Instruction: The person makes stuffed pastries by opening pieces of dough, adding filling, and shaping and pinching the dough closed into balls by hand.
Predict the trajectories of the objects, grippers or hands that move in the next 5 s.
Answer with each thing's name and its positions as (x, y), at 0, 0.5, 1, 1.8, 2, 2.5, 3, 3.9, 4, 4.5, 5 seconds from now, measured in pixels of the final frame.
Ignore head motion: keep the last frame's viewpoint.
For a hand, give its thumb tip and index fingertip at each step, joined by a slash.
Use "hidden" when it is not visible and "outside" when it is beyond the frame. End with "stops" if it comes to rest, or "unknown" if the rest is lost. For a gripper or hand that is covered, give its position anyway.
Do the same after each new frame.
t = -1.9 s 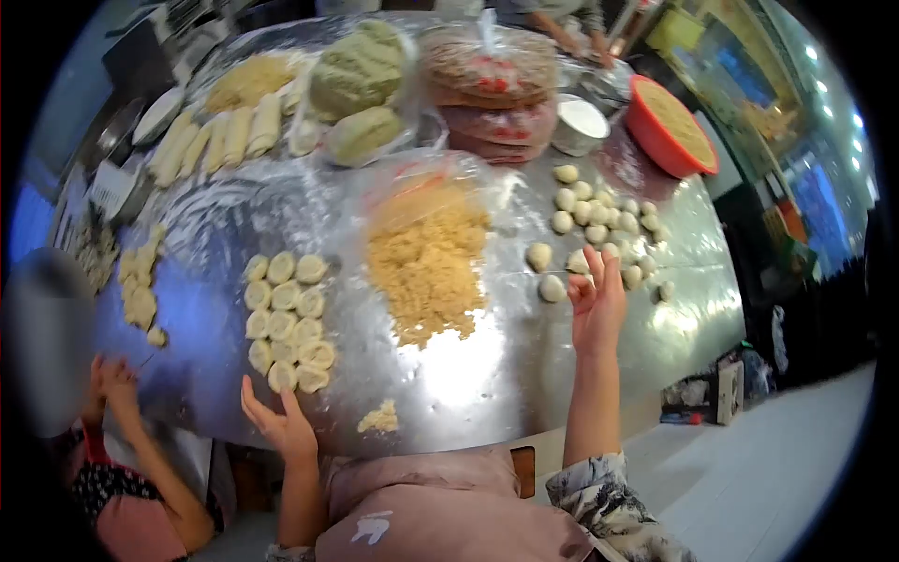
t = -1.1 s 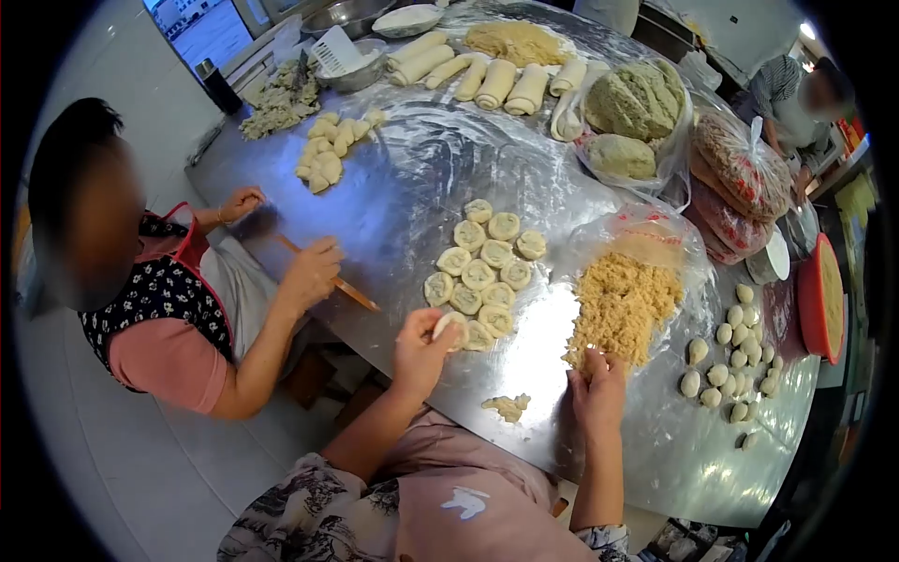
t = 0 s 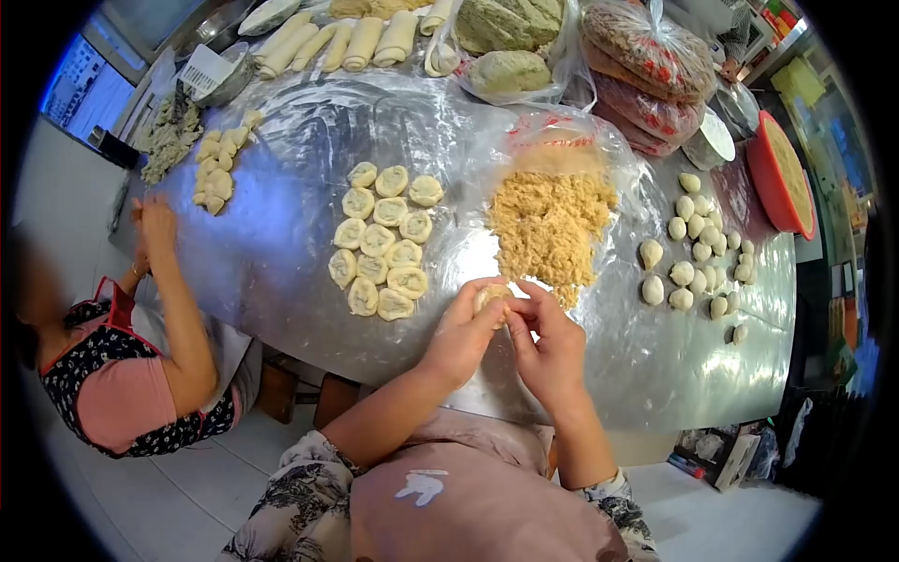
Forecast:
pale dough piece: (490, 301) (477, 293) (481, 324) (504, 314) hidden hidden hidden (450, 343) (446, 340) (498, 317) (506, 322)
pinch of yellow filling: (501, 296) (481, 292) hidden hidden hidden hidden hidden hidden hidden hidden hidden
left hand: (497, 300)/(503, 283) (474, 285)/(491, 273) (490, 318)/(506, 297) (499, 316)/(513, 299) (496, 327)/(510, 290) (536, 402)/(517, 301) (515, 361)/(517, 340) (461, 310)/(477, 320) (421, 287)/(449, 320) (433, 263)/(493, 292) (434, 268)/(508, 276)
right hand: (513, 316)/(522, 286) (492, 330)/(520, 264) (473, 346)/(481, 298) (552, 282)/(515, 257) (521, 291)/(478, 302) (537, 275)/(536, 251) (537, 304)/(510, 281) (472, 373)/(472, 355) (462, 381)/(455, 365) (486, 337)/(510, 300) (495, 337)/(499, 320)

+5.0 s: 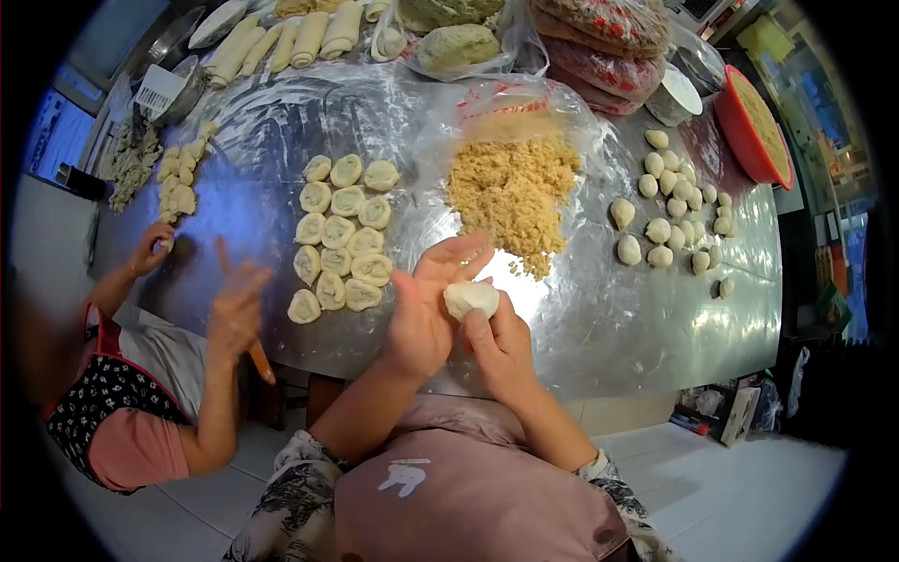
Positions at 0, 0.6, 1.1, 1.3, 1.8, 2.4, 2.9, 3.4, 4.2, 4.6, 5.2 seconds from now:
pale dough piece: (471, 299) (710, 207) hidden hidden hidden hidden hidden hidden hidden hidden hidden
pale dough piece: (303, 305) (313, 315) (318, 320) (329, 326) (432, 307) (474, 276) (466, 281) (482, 286) (512, 295) (494, 315) (483, 312)
pinch of yellow filling: hidden hidden hidden hidden (495, 271) (484, 276) (473, 280) hidden hidden hidden hidden
left hand: (386, 253)/(464, 251) (349, 296)/(332, 270) (324, 316)/(307, 308) (329, 317)/(325, 306) (437, 292)/(451, 287) (474, 264)/(489, 254) (465, 267)/(484, 253) (479, 299)/(496, 277) (489, 290)/(504, 270) (464, 319)/(449, 237) (476, 271)/(500, 286)
right hand: (462, 316)/(466, 298) (706, 242)/(683, 222) (482, 290)/(502, 253) (464, 269)/(476, 240) (508, 271)/(512, 263) (492, 285)/(500, 259) (495, 296)/(513, 261) (459, 314)/(470, 282) (560, 262)/(518, 233) (522, 274)/(488, 278) (566, 295)/(515, 233)

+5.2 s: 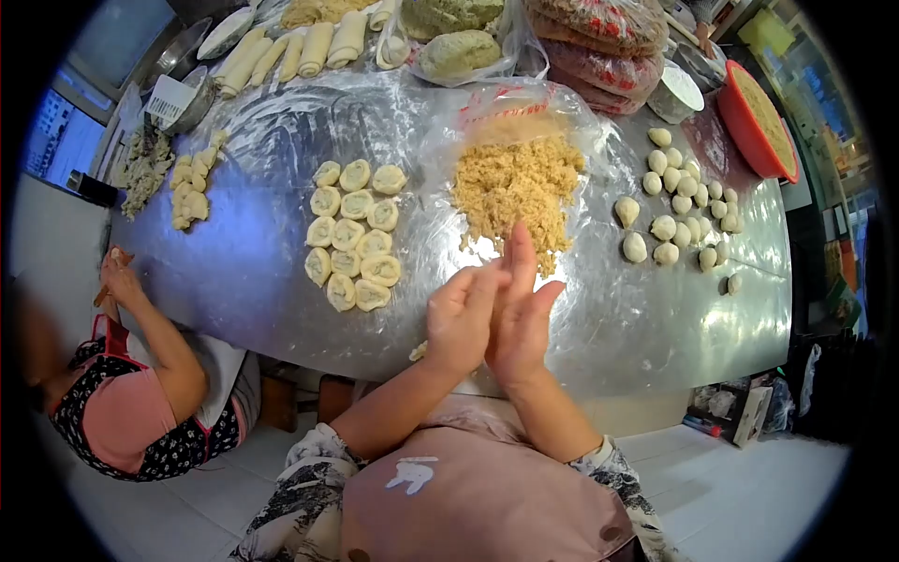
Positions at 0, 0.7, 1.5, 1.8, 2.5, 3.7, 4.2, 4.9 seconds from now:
pale dough piece: (340, 291) (340, 291) (340, 291) (340, 291) (361, 303) (493, 283) (488, 278) hidden
pinch of yellow filling: hidden hidden hidden hidden (543, 256) (504, 276) hidden hidden
left hand: (479, 266)/(504, 282) (429, 258)/(482, 276) (347, 328)/(312, 316) (354, 301)/(334, 307) (349, 322)/(362, 272) (472, 262)/(498, 259) (493, 276)/(501, 264) (490, 289)/(503, 267)
right hand: (567, 286)/(516, 229) (498, 297)/(473, 289) (572, 256)/(581, 242) (510, 264)/(520, 258) (541, 260)/(547, 251) (507, 283)/(502, 264) (507, 289)/(513, 271) (474, 318)/(492, 268)

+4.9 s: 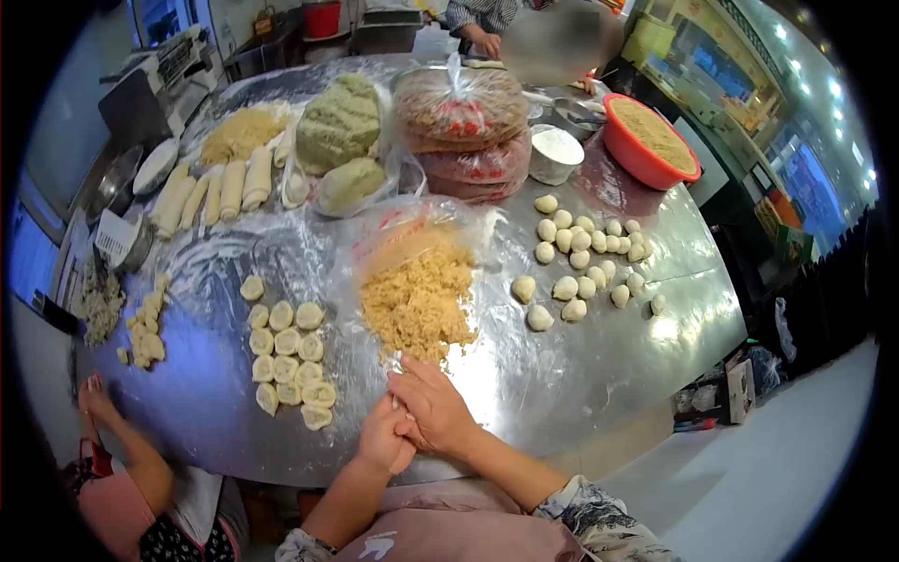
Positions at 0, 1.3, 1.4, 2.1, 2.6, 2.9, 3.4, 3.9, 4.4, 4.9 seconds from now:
pale dough piece: hidden hidden hidden hidden (376, 458) (333, 446) (364, 422) hidden hidden hidden
pale dough piece: hidden hidden hidden (287, 417) (287, 417) (287, 417) (287, 417) (287, 417) (288, 427) (368, 423)
left hand: (403, 396)/(412, 374) (427, 444)/(394, 373) (444, 460)/(396, 380) (409, 423)/(403, 408) (397, 449)/(402, 454) (298, 403)/(318, 437) (321, 398)/(362, 389) (293, 424)/(263, 412) (284, 418)/(277, 419) (370, 414)/(380, 401)
right hand: (390, 423)/(394, 381) (392, 404)/(388, 364) (394, 396)/(395, 355) (384, 426)/(384, 397) (430, 405)/(430, 397) (391, 456)/(373, 435) (367, 431)/(366, 415) (607, 296)/(572, 280) (396, 461)/(385, 430) (427, 372)/(431, 358)

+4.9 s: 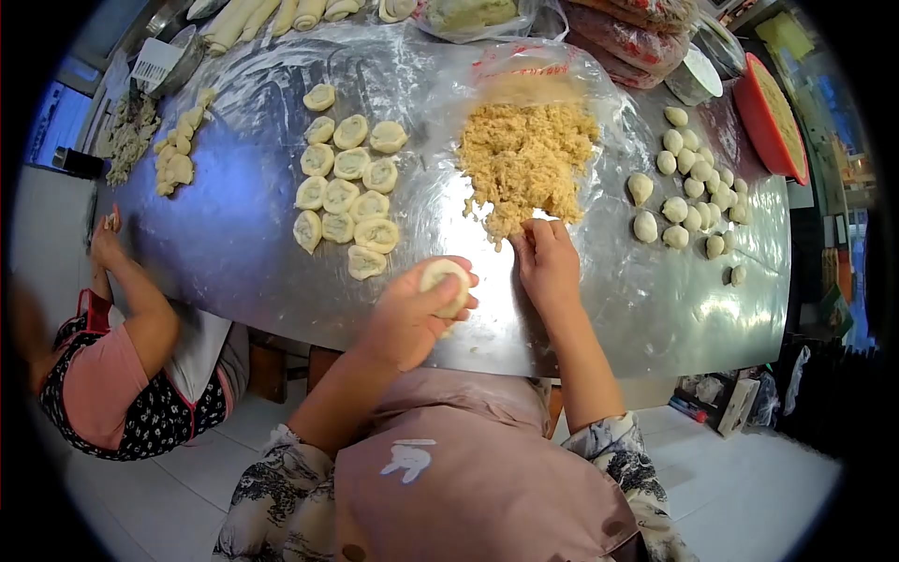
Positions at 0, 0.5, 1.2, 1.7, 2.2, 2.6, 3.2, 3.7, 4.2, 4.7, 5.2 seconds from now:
pale dough piece: (444, 288) (472, 278) (486, 252) (498, 268) (514, 262) (528, 255) hidden hidden (491, 271) (474, 283) (489, 285)
pinch of yellow filling: hidden (528, 243) (515, 257) (502, 270) hidden hidden hidden hidden hidden hidden hidden
left hand: (452, 278)/(466, 262) (477, 269)/(490, 256) (495, 246)/(504, 234) (494, 247)/(515, 235) (508, 255)/(531, 234) (523, 266)/(535, 232) (475, 232)/(504, 199) (501, 228)/(525, 240) (471, 243)/(493, 195) (461, 240)/(495, 240) (467, 250)/(503, 226)
right hand: (519, 241)/(529, 226) (526, 255)/(533, 232) (509, 272)/(505, 236) (484, 306)/(515, 227) (517, 266)/(522, 242) (562, 231)/(539, 203) (515, 249)/(519, 215) (558, 256)/(574, 188) (516, 256)/(485, 245) (495, 264)/(465, 278) (527, 261)/(477, 271)

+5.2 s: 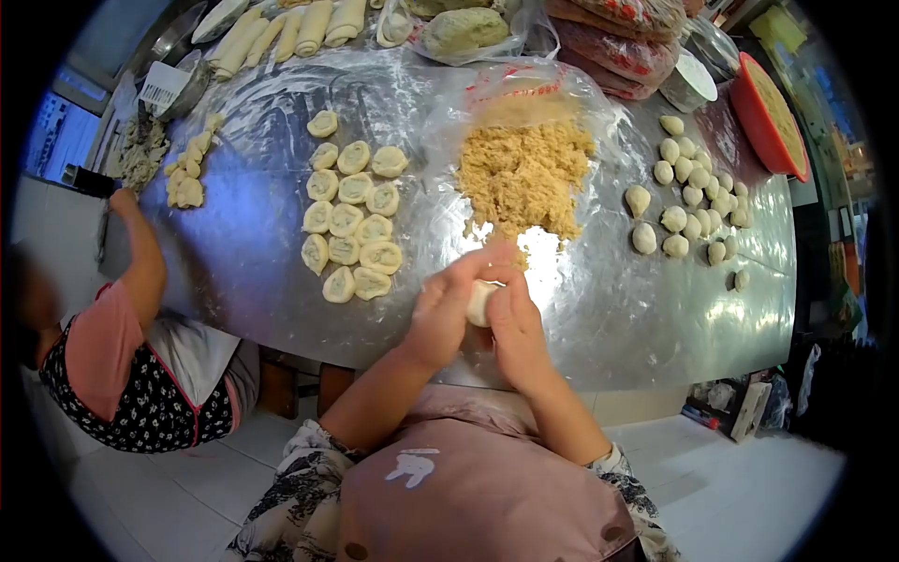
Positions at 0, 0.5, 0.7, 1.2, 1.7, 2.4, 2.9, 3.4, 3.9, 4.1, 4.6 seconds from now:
pale dough piece: (483, 302) (641, 264) hidden hidden hidden hidden hidden hidden hidden hidden hidden
pale dough piece: (339, 285) (339, 285) (340, 284) (344, 305) (424, 312) (486, 266) (479, 274) (485, 291) (511, 278) (523, 273) (505, 298)
pinch of yellow filling: hidden hidden hidden hidden (501, 244) (500, 275) hidden hidden hidden (528, 269) hidden
left hand: (459, 270)/(498, 245) (376, 279)/(344, 244) (333, 287)/(307, 275) (348, 294)/(335, 285) (421, 291)/(433, 285) (483, 255)/(502, 247) (483, 262)/(499, 249) (491, 281)/(511, 274) (501, 280)/(513, 258) (518, 285)/(525, 245) (480, 311)/(486, 221)
right hand: (518, 279)/(473, 289) (675, 265)/(632, 257) (730, 258)/(711, 244) (484, 269)/(498, 238) (506, 259)/(515, 245) (500, 276)/(503, 259) (509, 276)/(510, 250) (466, 322)/(488, 264) (501, 280)/(500, 264) (559, 252)/(535, 232) (525, 266)/(508, 266)

